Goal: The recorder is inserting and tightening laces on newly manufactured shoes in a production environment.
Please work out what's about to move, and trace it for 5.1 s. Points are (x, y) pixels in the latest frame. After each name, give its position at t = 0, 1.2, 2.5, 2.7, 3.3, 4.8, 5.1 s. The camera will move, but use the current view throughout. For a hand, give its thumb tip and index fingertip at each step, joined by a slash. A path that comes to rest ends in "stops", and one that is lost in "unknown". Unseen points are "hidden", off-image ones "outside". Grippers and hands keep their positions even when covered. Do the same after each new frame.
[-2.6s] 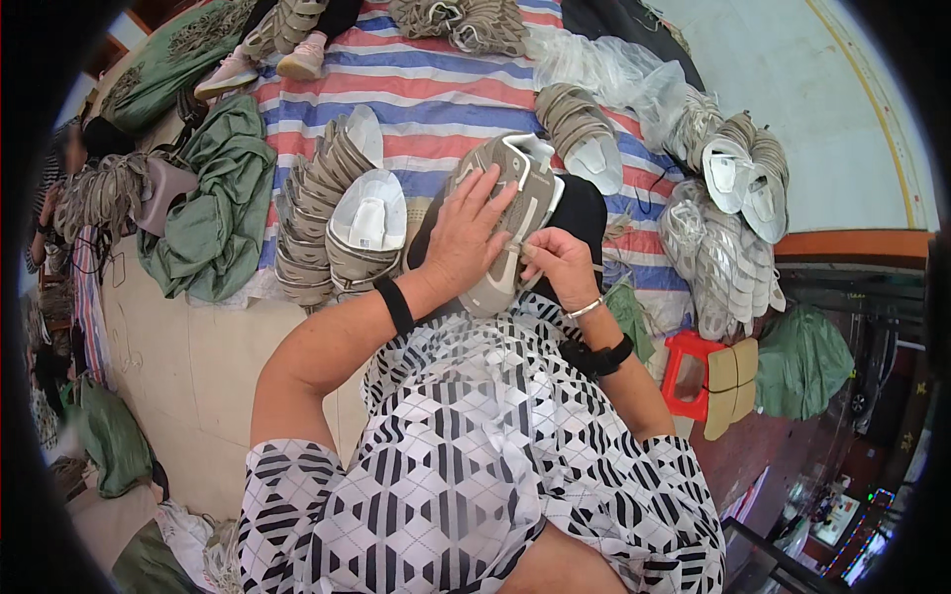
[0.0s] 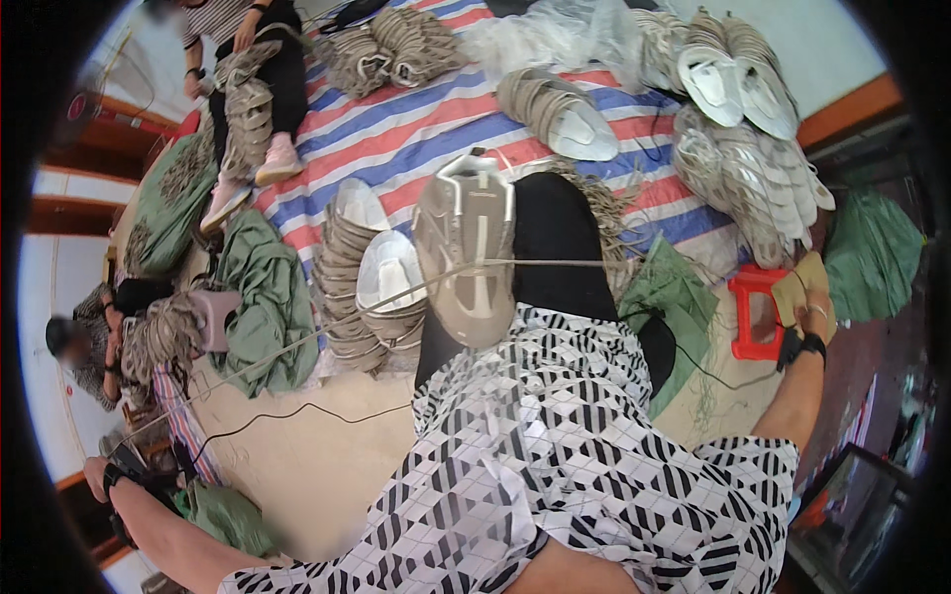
taupe sneaker upper with white trim: (468, 249) (468, 249) (484, 230) (468, 235) (475, 229) (488, 243) (487, 236)
flat taupe shoelace: (478, 264) (463, 265) (521, 259) (493, 272) (477, 248) (555, 241) (502, 251)
left hand: (118, 375)/(112, 383) (359, 235)/(372, 223) (506, 256)/(503, 250) (487, 266)/(486, 257) (492, 249)/(489, 248) (445, 209)/(452, 199) (431, 236)/(435, 220)
right hand: (802, 291)/(803, 292) (661, 202)/(656, 177) (521, 272)/(527, 276) (498, 273)/(497, 287) (500, 262)/(505, 250) (711, 160)/(704, 162) (697, 171)/(690, 180)

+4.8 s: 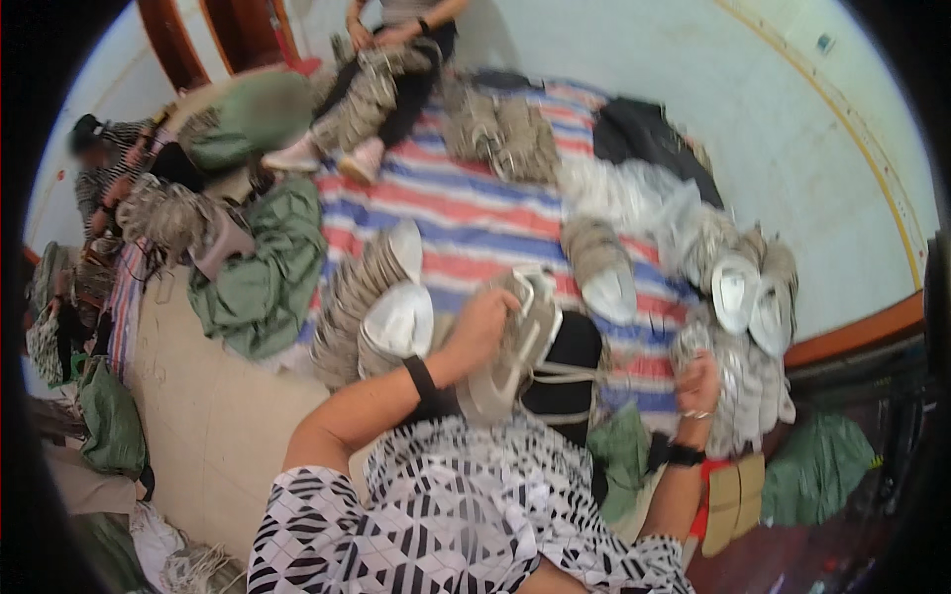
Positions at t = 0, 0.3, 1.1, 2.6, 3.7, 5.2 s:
flat taupe shoelace: (557, 371) (525, 358) (524, 360) (503, 355) (512, 344) (580, 304)
left hand: (513, 304)/(518, 299) (489, 317)/(498, 306) (496, 356)/(487, 353) (494, 356)/(484, 358) (506, 347)/(505, 330) (588, 276)/(590, 281)
right hand: (705, 364)/(699, 363) (691, 367)/(683, 372) (550, 313)/(535, 320) (530, 352)/(509, 354) (517, 349)/(512, 351) (627, 262)/(610, 264)

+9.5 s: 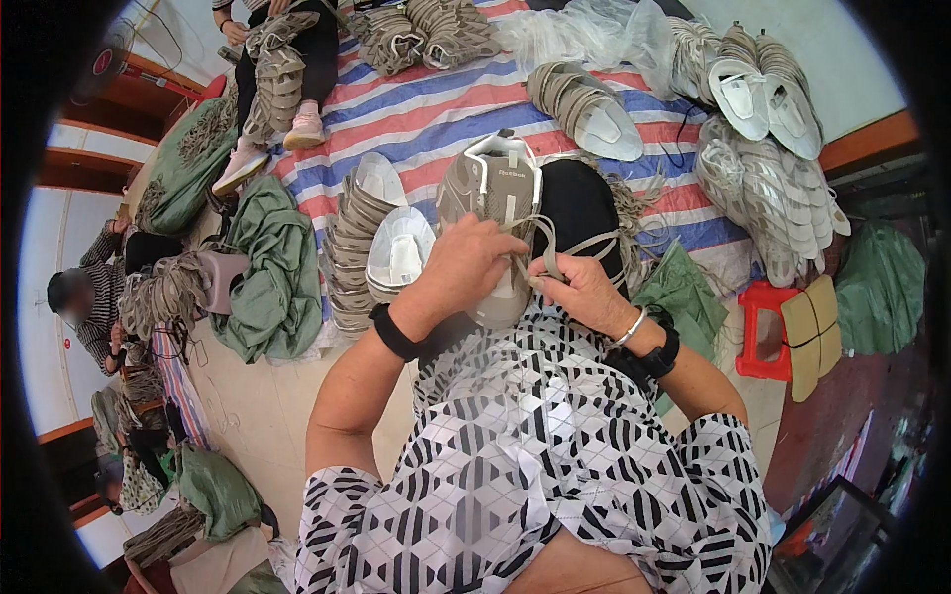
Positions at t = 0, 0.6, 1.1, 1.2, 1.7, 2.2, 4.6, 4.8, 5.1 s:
flat taupe shoelace: (532, 245) (511, 189) (527, 181) (531, 180) (532, 192) (528, 226) (510, 252) (500, 251) (509, 247)
left hand: (506, 262)/(515, 251) (502, 268)/(505, 249) (479, 254)/(474, 231) (472, 243)/(472, 227) (483, 246)/(486, 243) (483, 253)/(488, 238) (210, 330)/(209, 332) (308, 217)/(313, 205) (479, 231)/(472, 238)
right hand: (537, 283)/(532, 277) (535, 71)/(542, 95) (555, 61)/(572, 84) (562, 88)/(575, 102) (578, 109)/(594, 129) (603, 114)/(599, 132) (803, 350)/(801, 357) (734, 267)/(730, 262) (556, 238)/(551, 233)

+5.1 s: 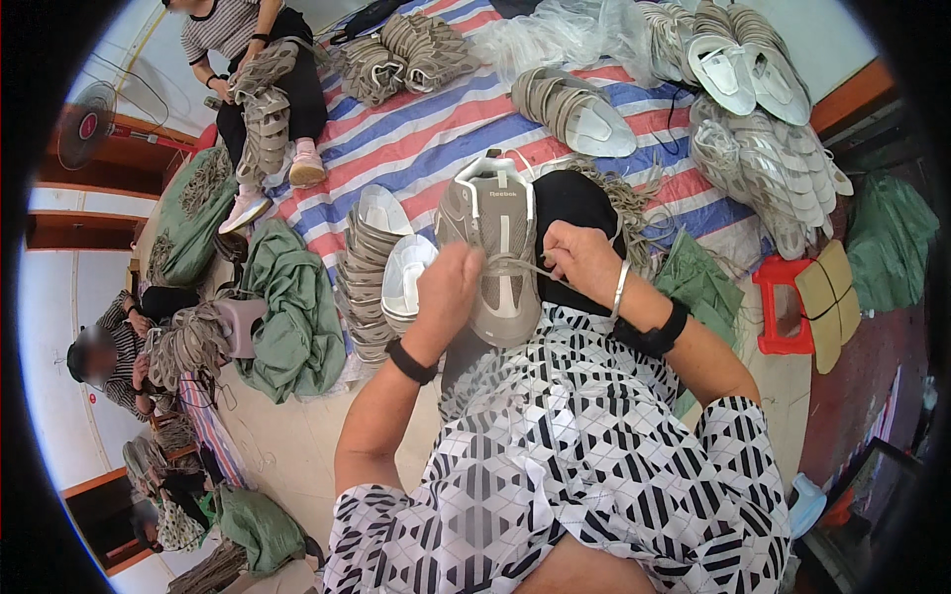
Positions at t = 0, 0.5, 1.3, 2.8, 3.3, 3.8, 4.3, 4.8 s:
flat taupe shoelace: (510, 264) (508, 269) (510, 265) (532, 260) (541, 270) (546, 272) (532, 269) (490, 266)
left hand: (474, 257)/(469, 264) (459, 266)/(470, 272) (476, 252)/(464, 256) (524, 250)/(524, 245) (525, 266)/(522, 258) (531, 245)/(523, 247) (505, 249)/(497, 241) (420, 174)/(425, 181)
right hand: (550, 252)/(545, 248) (535, 262)/(543, 260) (541, 255)/(537, 252) (539, 264)/(539, 257) (540, 264)/(543, 262) (550, 265)/(551, 260) (544, 246)/(542, 241) (516, 267)/(517, 258)

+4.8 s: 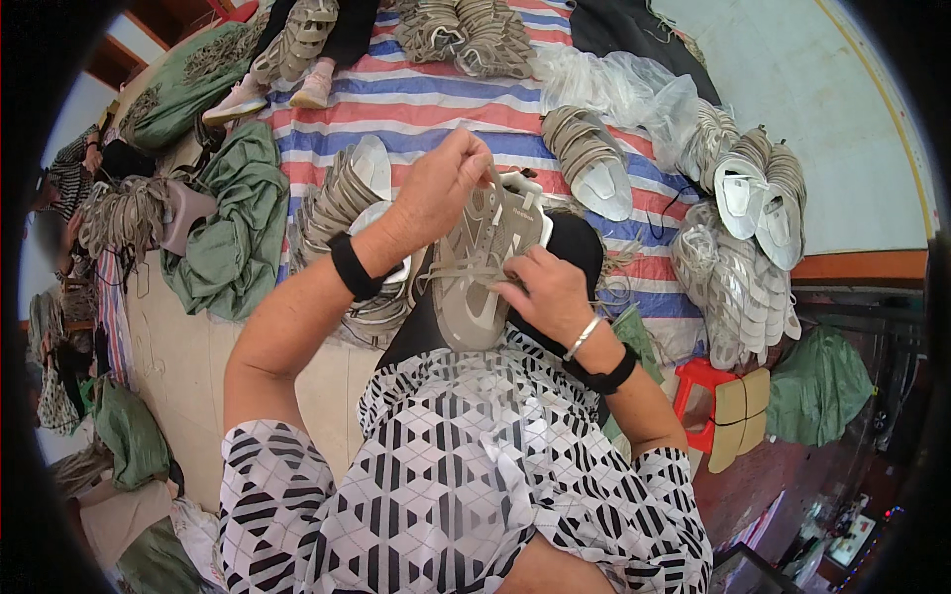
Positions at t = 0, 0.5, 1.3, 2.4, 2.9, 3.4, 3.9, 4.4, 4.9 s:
flat taupe shoelace: (478, 267) (488, 255) (488, 265) (513, 277) (513, 277) (504, 264) (502, 263) (502, 264) (495, 255)
left hand: (487, 157)/(483, 164) (393, 139)/(395, 133) (182, 183)/(181, 174) (480, 280)/(506, 265) (488, 276)/(489, 266) (475, 238)/(478, 233) (455, 267)/(455, 242) (446, 204)/(450, 194) (371, 139)/(375, 123)
right hand: (514, 280)/(519, 273) (528, 278)/(526, 267) (758, 347)/(758, 342) (516, 341)/(518, 336) (532, 326)/(537, 327) (532, 265)/(535, 266) (635, 270)/(628, 271) (531, 300)/(528, 318) (519, 301)/(522, 295)

